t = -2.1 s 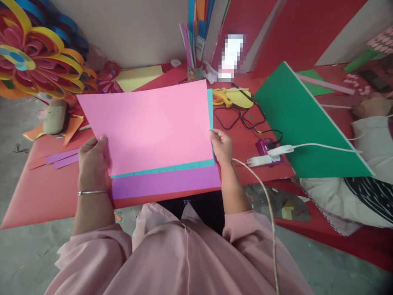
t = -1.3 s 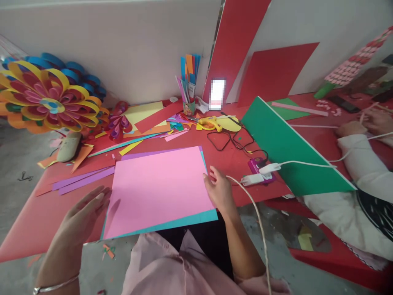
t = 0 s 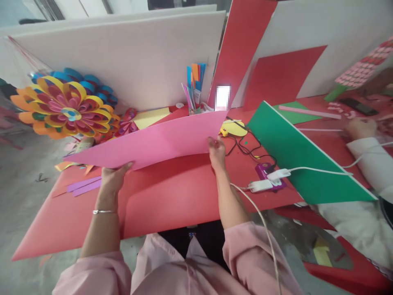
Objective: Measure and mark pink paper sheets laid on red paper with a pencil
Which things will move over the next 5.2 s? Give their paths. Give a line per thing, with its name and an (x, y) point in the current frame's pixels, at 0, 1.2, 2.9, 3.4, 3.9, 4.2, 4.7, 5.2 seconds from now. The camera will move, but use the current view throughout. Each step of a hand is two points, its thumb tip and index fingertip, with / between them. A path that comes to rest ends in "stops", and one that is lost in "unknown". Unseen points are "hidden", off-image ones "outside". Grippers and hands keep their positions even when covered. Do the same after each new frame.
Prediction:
stack of paper sheets with pink top: (161, 141) (163, 132) (159, 126) (159, 125) (159, 127) (160, 125) (163, 139) (162, 137)
left hand: (136, 161)/(128, 159) (146, 162)/(138, 156) (140, 163)/(137, 164) unknown
right hand: (210, 134)/(208, 136) (210, 140)/(209, 145) (206, 140)/(206, 141) (204, 142)/(205, 140) (206, 140)/(204, 140) (207, 140)/(205, 141) (210, 144)/(210, 149) (212, 144)/(211, 150)

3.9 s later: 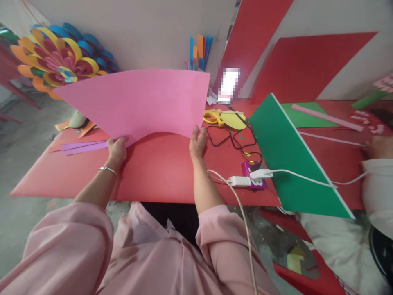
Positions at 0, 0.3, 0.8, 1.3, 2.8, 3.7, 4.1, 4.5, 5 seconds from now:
stack of paper sheets with pink top: (150, 102) (152, 100) (152, 115) (151, 112) (160, 159) (160, 159) (159, 158) (159, 157) (154, 156)
left hand: (130, 135)/(125, 136) (129, 137)/(125, 136) (117, 143)/(115, 142) (118, 141)/(117, 140) (122, 157)/(122, 153) (171, 136)/(171, 136) (170, 134)/(171, 133) (170, 135)/(172, 135) (116, 126)/(123, 129)
right hand: (196, 125)/(197, 126) (197, 125)/(198, 127) (198, 130)/(199, 136) (200, 130)/(200, 137) (167, 165)/(171, 154) (162, 192)/(162, 187) (163, 184)/(160, 183) (161, 185)/(160, 183) (186, 157)/(194, 149)

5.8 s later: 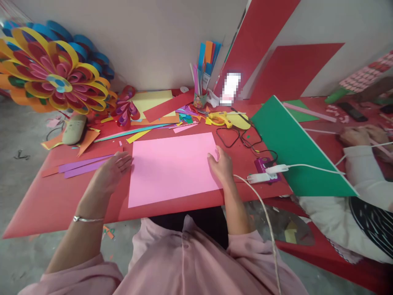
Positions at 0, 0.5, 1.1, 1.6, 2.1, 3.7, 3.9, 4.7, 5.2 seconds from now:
wide red paper strip: (168, 107) (168, 107) (168, 107) (168, 107) (168, 107) (168, 107) (168, 107) (176, 101) (150, 148)
left hand: (121, 153)/(128, 154) (141, 159)/(140, 153) (158, 166)/(156, 157) (165, 196)/(162, 182) (127, 172)/(125, 169) (117, 176)/(123, 171) (117, 175)/(123, 171) (165, 110)/(160, 108) (146, 157)/(140, 155)
right hand: (210, 154)/(215, 146) (208, 157)/(212, 146) (178, 201)/(176, 200) (188, 199)/(184, 198) (209, 174)/(213, 163) (212, 158)/(216, 151) (212, 159)/(216, 151) (208, 175)/(212, 165) (201, 178)/(204, 169)

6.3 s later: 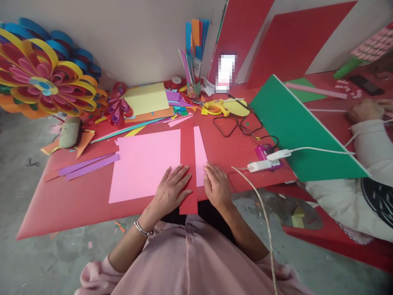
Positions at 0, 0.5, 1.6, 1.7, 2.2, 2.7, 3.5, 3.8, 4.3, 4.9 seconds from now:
wide red paper strip: (188, 166) (188, 164) (191, 160) (192, 160) (192, 160) (192, 159) (193, 162) stops
left hand: (190, 189)/(192, 175) (195, 188)/(196, 176) (198, 189)/(199, 172) (199, 190)/(199, 172) (199, 190)/(199, 172) (199, 190)/(199, 172) (198, 189)/(199, 172) (198, 189)/(199, 172) (199, 189)/(199, 172) (197, 211)/(203, 208)
right hand: (205, 176)/(200, 167) (207, 175)/(202, 169) (208, 166)/(202, 158) stops

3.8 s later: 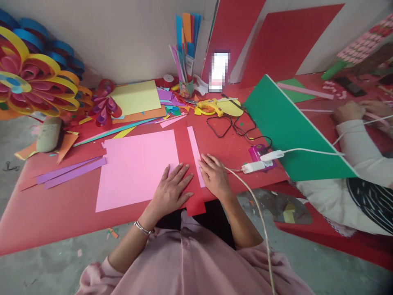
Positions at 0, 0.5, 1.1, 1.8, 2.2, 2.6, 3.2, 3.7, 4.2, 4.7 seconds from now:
wide red paper strip: (187, 165) (187, 165) (187, 166) (159, 176) (99, 186) (178, 162) (180, 161) (185, 159) stops
left hand: (192, 193)/(193, 176) (193, 194)/(193, 175) (191, 217)/(197, 213) (132, 213)/(127, 208) unknown
right hand: (202, 170)/(196, 161) (202, 169)/(196, 162) (202, 169)/(196, 162) (192, 170)/(189, 152) (182, 176)/(176, 153) (202, 194)/(201, 181) (201, 177)/(197, 168) stops

